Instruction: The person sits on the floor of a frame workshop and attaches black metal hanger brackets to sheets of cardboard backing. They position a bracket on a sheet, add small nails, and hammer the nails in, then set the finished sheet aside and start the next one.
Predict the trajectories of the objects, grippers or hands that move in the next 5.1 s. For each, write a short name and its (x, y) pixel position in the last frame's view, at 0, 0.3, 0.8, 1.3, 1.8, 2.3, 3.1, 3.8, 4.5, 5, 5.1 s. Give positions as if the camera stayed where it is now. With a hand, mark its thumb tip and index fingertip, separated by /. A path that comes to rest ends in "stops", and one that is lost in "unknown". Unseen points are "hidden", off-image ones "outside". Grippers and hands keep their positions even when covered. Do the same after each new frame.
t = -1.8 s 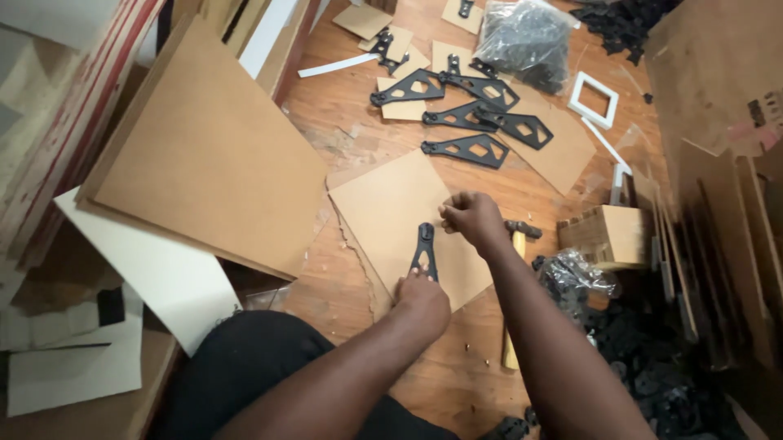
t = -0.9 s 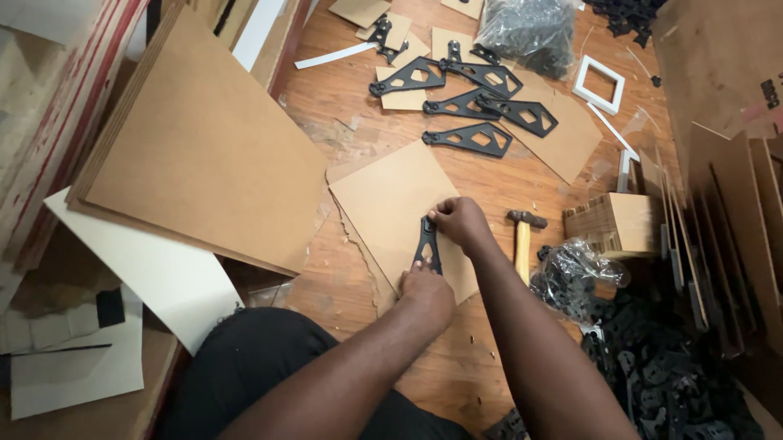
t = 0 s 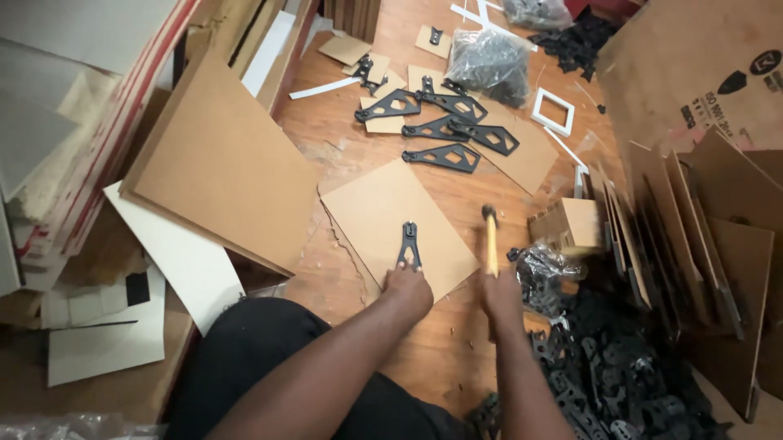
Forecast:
wooden-handled hammer: (492, 251) (461, 231) (428, 242) (462, 231) (481, 253) (481, 253) (481, 253) (481, 253) (436, 237) (454, 211) (463, 218)
left hand: (420, 288)/(417, 271) (419, 287)/(415, 268) (416, 293)/(414, 286) (419, 290)/(414, 287) (422, 288)/(420, 286) (422, 288)/(419, 288) (423, 297)/(423, 288) (427, 288)/(422, 271) (425, 290)/(421, 276) (422, 291)/(420, 286) (422, 291)/(420, 284)
right hand: (490, 273)/(493, 278) (468, 263)/(460, 273) (445, 259)/(443, 275) (468, 256)/(477, 264) (449, 315)/(459, 316) (415, 224)/(418, 225) (412, 230)/(416, 233) (433, 224)/(444, 226) (450, 249)/(452, 260) (458, 235)/(457, 246) (452, 251)/(454, 256)

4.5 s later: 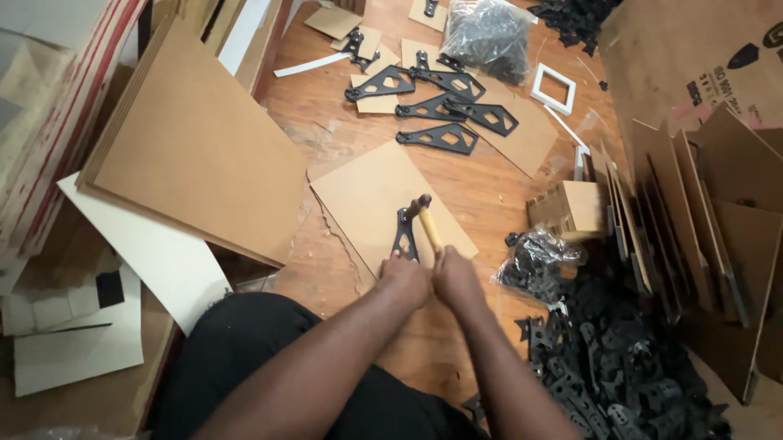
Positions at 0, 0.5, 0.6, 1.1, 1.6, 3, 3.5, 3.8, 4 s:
wooden-handled hammer: (432, 232) (452, 204) (461, 212) (494, 233) (487, 230) (489, 235) (465, 229) (451, 235) (429, 270)
brown cardboard backing sheet: (391, 218) (391, 218) (391, 218) (391, 218) (392, 225) (405, 240) (404, 232) stops
black bracket with cutouts: (404, 241) (406, 239) (409, 240) (407, 239) (399, 264) hidden hidden hidden hidden
left hand: (420, 287)/(415, 272) (417, 289)/(414, 283) (416, 289)/(414, 281) (417, 282)/(412, 277) (379, 322)/(377, 298) (389, 325)/(394, 285) (391, 314)/(393, 283) stops
right hand: (447, 246)/(449, 256) (456, 231)/(454, 242) (449, 247)/(451, 252) (498, 247)/(506, 242) (456, 253)/(472, 237) (481, 272)/(484, 281) (444, 284)/(447, 285) (441, 280)/(448, 288) (445, 289)/(454, 296)

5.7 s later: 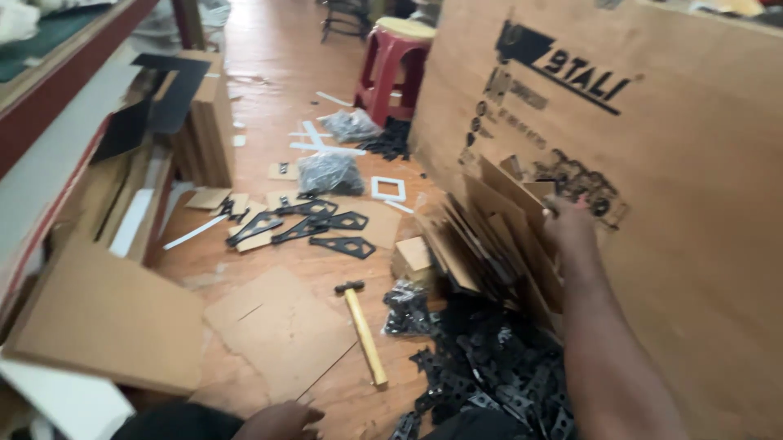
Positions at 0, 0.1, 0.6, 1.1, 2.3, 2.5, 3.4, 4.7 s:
brown cardboard backing sheet: (113, 315) (113, 315) (130, 312) (153, 282) (286, 274) (277, 276) stops
black bracket with cutouts: (346, 246) (346, 246) (346, 246) (346, 246) (337, 217) (302, 306) stops
left hand: outside/(315, 439) (306, 437)/(317, 421) (71, 304)/(31, 278) (76, 246)/(74, 231) (281, 316)/(286, 279) (293, 307)/(287, 302) (287, 327)/(284, 314) (290, 310)/(292, 306)
right hand: (548, 210)/(547, 197) (546, 198)/(551, 188) (440, 263)/(435, 258) (415, 271)/(410, 269) (350, 237)/(354, 239) (320, 309)/(324, 309) (314, 314)/(323, 312) (316, 319)/(325, 316)

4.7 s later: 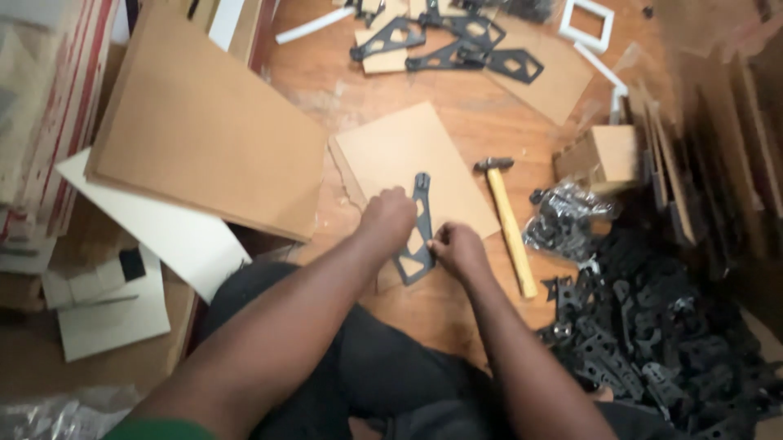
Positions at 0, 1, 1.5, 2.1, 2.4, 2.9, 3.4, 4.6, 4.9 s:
wooden-handled hammer: (508, 224) (508, 224) (508, 224) (508, 224) (508, 224) (508, 224) (498, 199) (439, 165) (442, 181)
black bracket with cutouts: (416, 235) (417, 220) (415, 219) (412, 214) stops
left hand: (402, 226)/(404, 220) (415, 249)/(415, 245) (422, 258)/(417, 251) (423, 273)/(420, 258) (420, 273)/(419, 262) (421, 268)/(423, 261) (418, 263)/(417, 257) (413, 260)/(412, 255) (416, 252)/(413, 253)
right hand: (428, 245)/(440, 245) (479, 291)/(491, 294) (479, 230)/(483, 227) (427, 178)/(426, 178) (420, 183)/(424, 187) (418, 181)/(429, 186) (494, 201)/(511, 203) (448, 183)/(449, 195) (445, 201)/(446, 209)

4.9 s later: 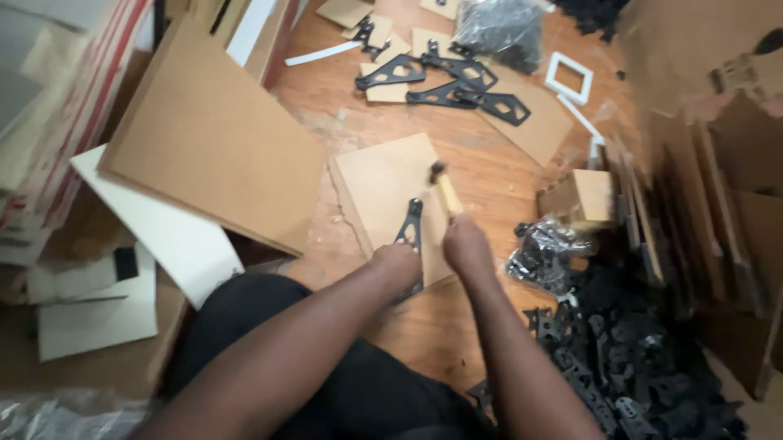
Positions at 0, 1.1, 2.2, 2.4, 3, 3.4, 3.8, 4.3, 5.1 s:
wooden-handled hammer: (449, 199) (468, 228) (468, 228) (468, 228) (468, 228) (460, 216) (438, 224) (433, 222) (487, 254)
black bracket with cutouts: (410, 232) (409, 232) (411, 233) (411, 233) (410, 231) (408, 228) (408, 228) (409, 232) (396, 258)
left hand: (414, 269)/(410, 270) (415, 271)/(406, 262) (412, 286)/(412, 277) (423, 296)/(416, 280) (425, 298)/(418, 280) (413, 275)/(411, 263) (411, 277)/(412, 270) (410, 278)/(412, 274) (367, 339)/(369, 328)
right hand: (446, 221)/(446, 229) (469, 356)/(472, 346) (418, 210)/(420, 212) (417, 208)/(422, 210) (423, 203)/(428, 205) (464, 231)/(481, 229) (457, 241)/(452, 249) (449, 247)/(452, 252) (465, 244)/(466, 234)

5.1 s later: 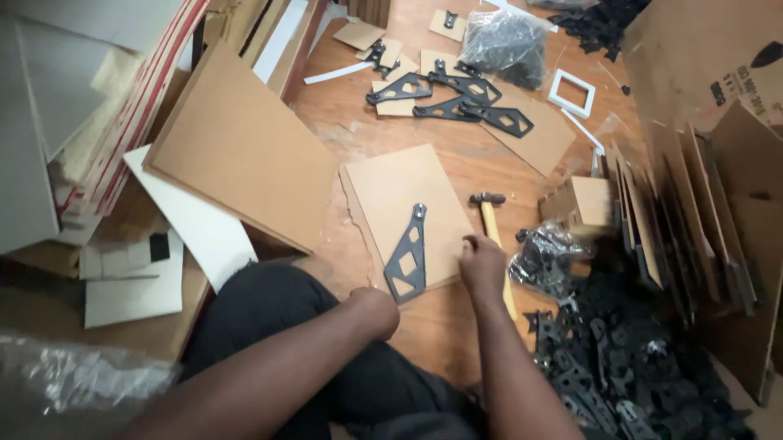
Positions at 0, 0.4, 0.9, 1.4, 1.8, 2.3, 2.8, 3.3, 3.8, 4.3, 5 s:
wooden-handled hammer: (494, 238) (494, 238) (494, 238) (494, 238) (494, 238) (494, 238) (488, 218) (447, 204) (475, 183) (448, 198) (506, 245)
brown cardboard backing sheet: (407, 218) (407, 218) (413, 218) (406, 215) (406, 216) (432, 201) (410, 215) (413, 211) (415, 214) (415, 210) (410, 230)
black bracket with cutouts: (407, 258) (401, 245) (412, 237) (408, 233) (411, 230) hidden hidden hidden hidden hidden hidden
left hand: (380, 332)/(383, 322) (378, 336)/(384, 307) (383, 339)/(386, 318) (391, 329)/(394, 312) (384, 328)/(376, 319) (382, 343)/(386, 333) (392, 301)/(402, 265) (397, 287)/(405, 264) (401, 296)/(408, 270) (403, 290)/(409, 267) (393, 332)/(384, 312)
right hand: (471, 244)/(472, 235) (373, 296)/(405, 247) (371, 290)/(388, 239) (371, 285)/(380, 258) (406, 274)/(376, 232) (488, 241)/(497, 216) (490, 242)/(495, 250) (450, 243)/(447, 255) (467, 227)/(455, 243) (456, 231)/(452, 244) (445, 284)/(455, 283)

